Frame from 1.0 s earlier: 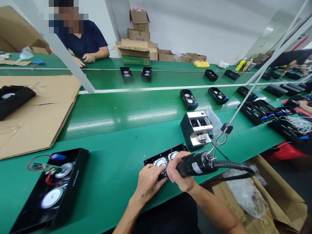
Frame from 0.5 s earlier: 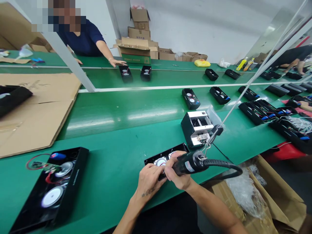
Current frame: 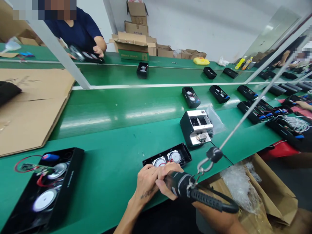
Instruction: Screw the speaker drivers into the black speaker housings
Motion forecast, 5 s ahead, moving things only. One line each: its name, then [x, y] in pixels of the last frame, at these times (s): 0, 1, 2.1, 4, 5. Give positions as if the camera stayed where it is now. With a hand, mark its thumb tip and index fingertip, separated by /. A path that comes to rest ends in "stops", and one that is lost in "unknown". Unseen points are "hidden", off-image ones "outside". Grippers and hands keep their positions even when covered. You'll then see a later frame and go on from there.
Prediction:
black electric screwdriver: [176, 183] hidden [202, 163] [208, 165] [232, 169]
black speaker housing with two drivers: [167, 162] [161, 167] [159, 167] [162, 167] [163, 167]
left hand: [161, 175]/[162, 178] [175, 174]/[172, 166] [173, 172]/[171, 172] [169, 171]/[172, 171] [169, 175]/[174, 175]

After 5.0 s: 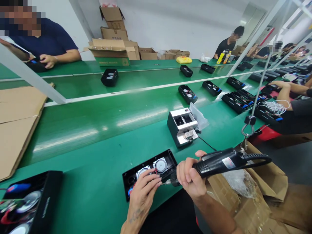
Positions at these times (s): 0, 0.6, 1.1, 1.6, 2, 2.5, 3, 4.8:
black electric screwdriver: [209, 166] [213, 172] [211, 173] [195, 166] [189, 163] [199, 164] [210, 166] [193, 133]
black speaker housing with two drivers: [150, 175] [151, 175] [151, 175] [150, 176] [149, 174] [148, 175] [150, 174] [136, 104]
black speaker housing with two drivers: [27, 207] [27, 207] [27, 207] [27, 207] [27, 207] [27, 207] [27, 207] [65, 213]
left hand: [157, 182]/[162, 180] [162, 186]/[165, 185] [163, 185]/[166, 186] [158, 179]/[163, 172] [157, 177]/[161, 172] [160, 179]/[163, 173] [148, 178]/[149, 167] [52, 215]/[57, 211]
right hand: [193, 167]/[188, 164] [195, 173]/[199, 161] [192, 174]/[199, 162] [180, 165]/[187, 156] [175, 164]/[180, 155] unknown

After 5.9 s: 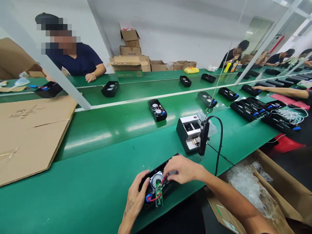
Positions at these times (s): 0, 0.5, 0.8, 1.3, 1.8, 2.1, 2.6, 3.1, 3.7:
black speaker housing with two drivers: [161, 182] [161, 180] [164, 180] [163, 179] [164, 178] [164, 178] [164, 176] [161, 169] [163, 170]
left hand: [148, 178]/[149, 172] [137, 184]/[133, 176] [154, 200]/[150, 188] [150, 195]/[143, 183] [156, 195]/[161, 182] [156, 195]/[163, 182] [159, 190]/[162, 177] [156, 180]/[156, 164] [158, 181]/[157, 166]
right hand: [167, 180]/[162, 180] [160, 172]/[159, 173] [167, 185]/[164, 191] [163, 184]/[157, 185] [167, 187]/[165, 191] [171, 186]/[163, 193] [169, 188]/[166, 190] [160, 178]/[154, 172] [159, 180]/[153, 176]

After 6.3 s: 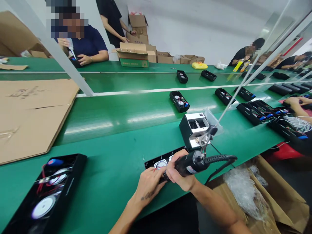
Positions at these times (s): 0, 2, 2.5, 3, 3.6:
black electric screwdriver: hidden [181, 177] [219, 143] [222, 131] [207, 156]
black speaker housing with two drivers: [166, 166] [169, 166] [159, 171] [159, 171] [159, 168]
left hand: [166, 176]/[168, 169] [166, 178]/[166, 177] [150, 177]/[153, 172] [164, 174]/[167, 172] [170, 173]/[170, 171]

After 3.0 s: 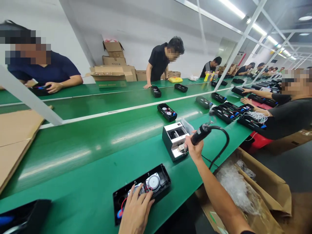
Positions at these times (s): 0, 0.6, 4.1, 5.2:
black electric screwdriver: [198, 136] [185, 164] [187, 147] [187, 147]
black speaker housing with two drivers: [142, 193] [143, 189] [141, 122] [141, 122]
black speaker housing with two drivers: [22, 220] [22, 220] outside [127, 216]
left hand: [150, 196]/[153, 192] [156, 192]/[157, 189] outside [115, 228]/[115, 211]
right hand: [186, 135]/[191, 133] [171, 168]/[175, 154] [171, 178]/[171, 173] [144, 178]/[147, 182]

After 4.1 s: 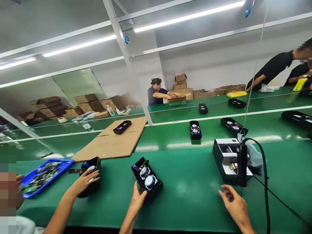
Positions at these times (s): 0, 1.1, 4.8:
black speaker housing with two drivers: [147, 178] [184, 177] [189, 186]
left hand: [133, 179]/[129, 177] [170, 197]/[171, 186] [174, 199]/[176, 192]
right hand: [219, 191]/[220, 189] [194, 172]/[195, 176] [188, 173]/[191, 175]

